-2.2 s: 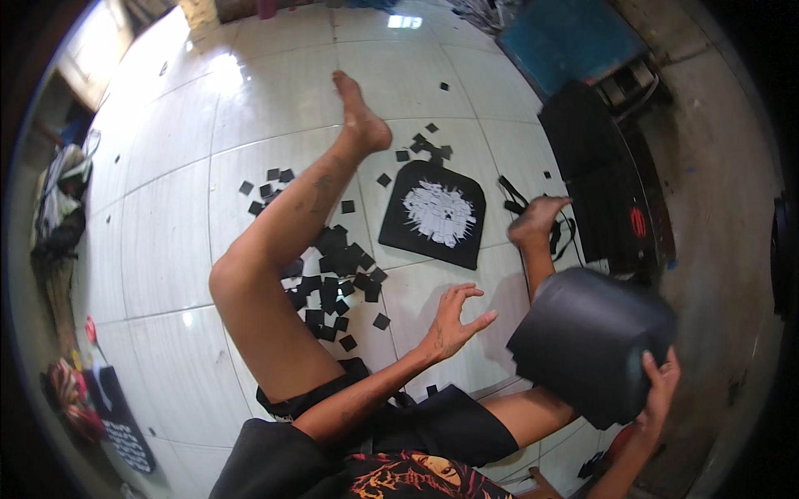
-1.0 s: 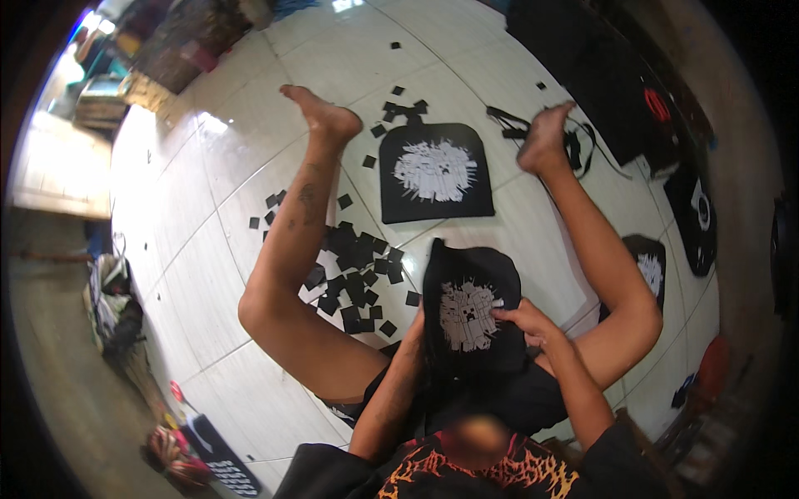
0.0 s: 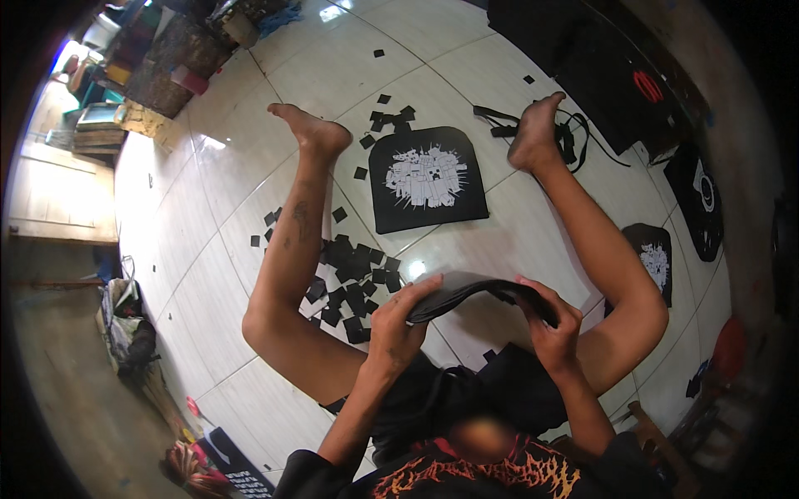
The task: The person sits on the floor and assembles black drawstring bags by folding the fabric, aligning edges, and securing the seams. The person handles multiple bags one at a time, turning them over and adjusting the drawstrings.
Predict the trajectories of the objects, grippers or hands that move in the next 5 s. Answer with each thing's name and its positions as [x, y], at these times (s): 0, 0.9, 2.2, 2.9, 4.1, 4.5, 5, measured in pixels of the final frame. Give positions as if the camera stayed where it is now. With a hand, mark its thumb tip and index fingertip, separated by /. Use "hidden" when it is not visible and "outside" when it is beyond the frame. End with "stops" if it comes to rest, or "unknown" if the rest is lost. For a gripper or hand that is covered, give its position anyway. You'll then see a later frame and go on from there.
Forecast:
stack of black fabric panels with white print: [481, 289] [480, 309] [451, 302] [461, 300] [471, 290] [473, 274] [494, 266]
left hand: [433, 298]/[434, 279] [421, 296]/[391, 281] [468, 314]/[431, 277] [483, 313]/[444, 271] [487, 307]/[438, 261] [407, 276]/[395, 264] [456, 307]/[444, 278]
right hand: [523, 301]/[525, 275] [524, 298]/[522, 286] [462, 334]/[496, 251] [424, 279]/[417, 195] [511, 271]/[475, 252] [530, 275]/[516, 257] [501, 294]/[503, 283]

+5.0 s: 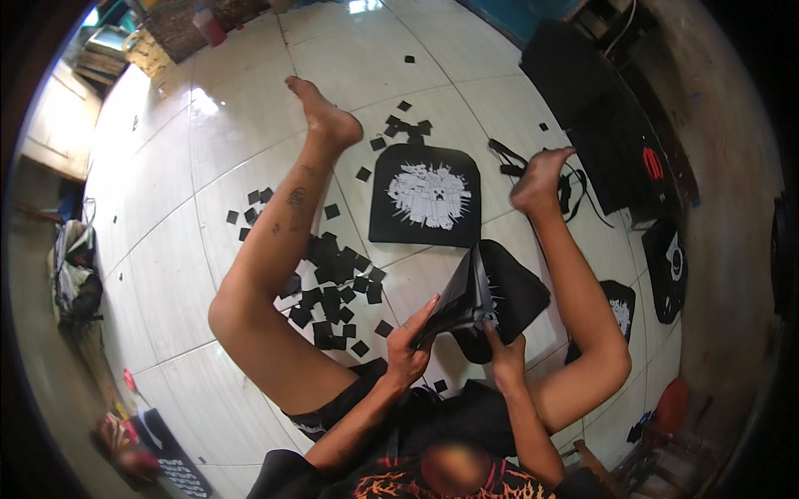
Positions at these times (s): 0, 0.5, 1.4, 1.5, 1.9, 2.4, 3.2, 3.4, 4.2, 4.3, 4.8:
stack of black fabric panels with white print: [481, 297] [477, 285] [464, 315] [461, 315] [460, 311] [463, 312] [489, 292] [487, 298] [477, 329] stops
left hand: [436, 330]/[432, 300] [437, 314]/[430, 279] [466, 335]/[441, 284] [465, 336]/[439, 284] [467, 332]/[441, 280] [469, 331]/[442, 279] [445, 317]/[390, 266] [442, 314]/[439, 297] [475, 344]/[453, 296] [476, 342]/[456, 295] [476, 341]/[448, 294]
right hand: [483, 324]/[484, 314] [502, 314]/[507, 294] [488, 261]/[527, 165] [465, 259]/[499, 171] [447, 251]/[473, 190] [460, 249]/[456, 213] [517, 286]/[518, 252] [513, 303]/[523, 274] [519, 376]/[531, 298] [576, 383]/[599, 267] [503, 347]/[531, 166]

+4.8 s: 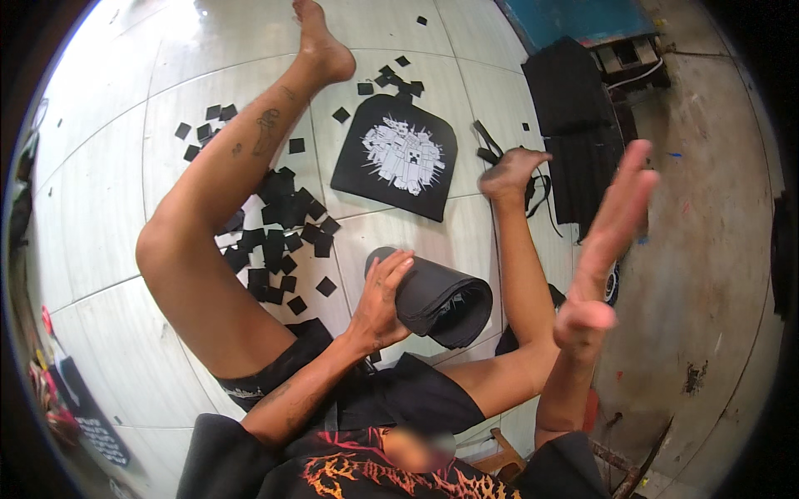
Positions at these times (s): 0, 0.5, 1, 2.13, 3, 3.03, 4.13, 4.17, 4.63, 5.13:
stack of black fabric panels with white print: [434, 299] [437, 299] [431, 297] [421, 260] [393, 287] [393, 287] [414, 289] [414, 289] [428, 278] [436, 263]
left hand: [425, 315]/[412, 261] [424, 315]/[415, 260] [416, 315]/[414, 260] [382, 265]/[380, 235] [384, 305]/[382, 253] [384, 305]/[379, 253] [405, 306]/[399, 256] [406, 306]/[400, 256] [378, 271]/[336, 230] [388, 292]/[384, 276]
right hand: [517, 327]/[573, 160] [587, 333]/[628, 176] [476, 314]/[472, 264] [431, 286]/[440, 267] [458, 339]/[491, 269] [489, 335]/[521, 258] [465, 290]/[457, 247] [464, 293]/[455, 251] [465, 274]/[459, 263] [460, 297]/[456, 287]

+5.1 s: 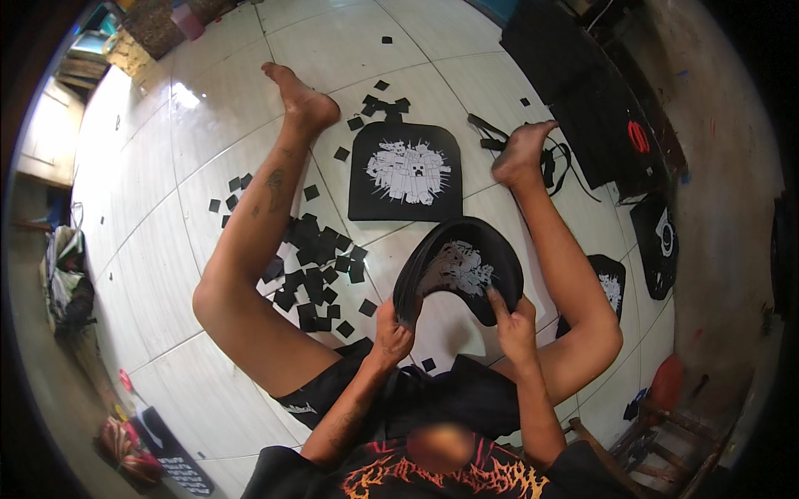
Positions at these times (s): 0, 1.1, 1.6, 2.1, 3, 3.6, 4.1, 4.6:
stack of black fabric panels with white print: [459, 264] [445, 289] [451, 288] [437, 292] [455, 287] [449, 269] [432, 286] [427, 325]
left hand: [422, 301]/[417, 287] [441, 309]/[417, 263] [447, 307]/[412, 266] [445, 308]/[417, 266] [410, 294]/[340, 254] [418, 301]/[409, 265] [459, 344]/[406, 272] [435, 336]/[412, 294]
right hand: [487, 292]/[484, 282] [539, 332]/[535, 204] [429, 281]/[435, 147] [416, 278]/[421, 159] [494, 261]/[478, 254] [457, 295]/[459, 281] [413, 335]/[443, 279] [500, 365]/[519, 279]

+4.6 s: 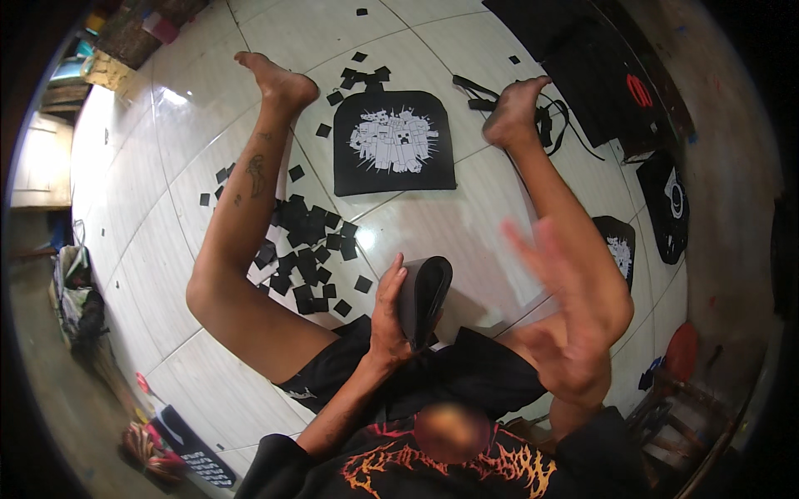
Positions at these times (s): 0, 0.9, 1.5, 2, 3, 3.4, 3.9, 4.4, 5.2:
stack of black fabric panels with white print: [422, 299] [419, 297] [462, 268] [444, 253] [448, 257] [453, 257] [450, 264] [433, 259] [427, 275]
left hand: [433, 310]/[402, 268] [452, 322]/[405, 265] [415, 281]/[414, 267] [401, 265]/[400, 239] [409, 264]/[411, 238] [388, 256]/[385, 251] [398, 265]/[397, 251] [394, 265]/[396, 239] [389, 274]/[366, 281]
right hand: [488, 345]/[506, 246] [446, 266]/[428, 250] [504, 274]/[499, 265] [466, 272]/[464, 244] [470, 250]/[451, 233] [492, 256]/[470, 234] [494, 265]/[495, 257] [457, 272]/[461, 248] [461, 269]/[475, 259]

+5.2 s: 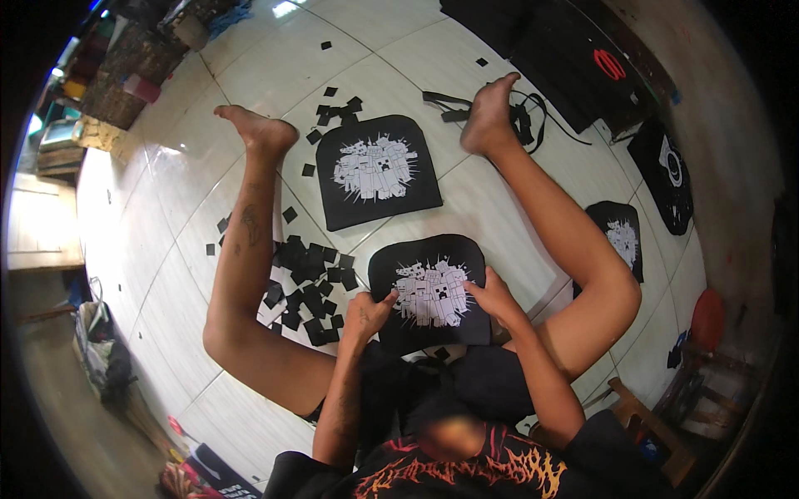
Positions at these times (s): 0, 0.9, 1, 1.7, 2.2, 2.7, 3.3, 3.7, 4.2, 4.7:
stack of black fabric panels with white print: [431, 292] [380, 165] [379, 168] [385, 166] [403, 205] [422, 275] [428, 302] [426, 281] [431, 269] [432, 292]
stack of black fabric panels with white print: [376, 170] hidden hidden hidden hidden hidden hidden hidden [433, 261] [426, 280]
left hand: [393, 297]/[373, 307] [337, 170]/[330, 184] [335, 169]/[331, 184] [347, 163]/[320, 173] [361, 201]/[335, 205] [392, 269]/[357, 262] [399, 294]/[372, 294] [391, 294]/[377, 284] [383, 298]/[376, 275] [393, 308]/[387, 284]
right hand: [464, 281]/[478, 269] [423, 146]/[422, 144] [424, 147]/[423, 147] [418, 158]/[442, 153] [434, 208]/[455, 193] [446, 278]/[459, 264] [450, 286]/[465, 275] [457, 277]/[464, 262] [458, 276]/[465, 255] [478, 291]/[476, 267]

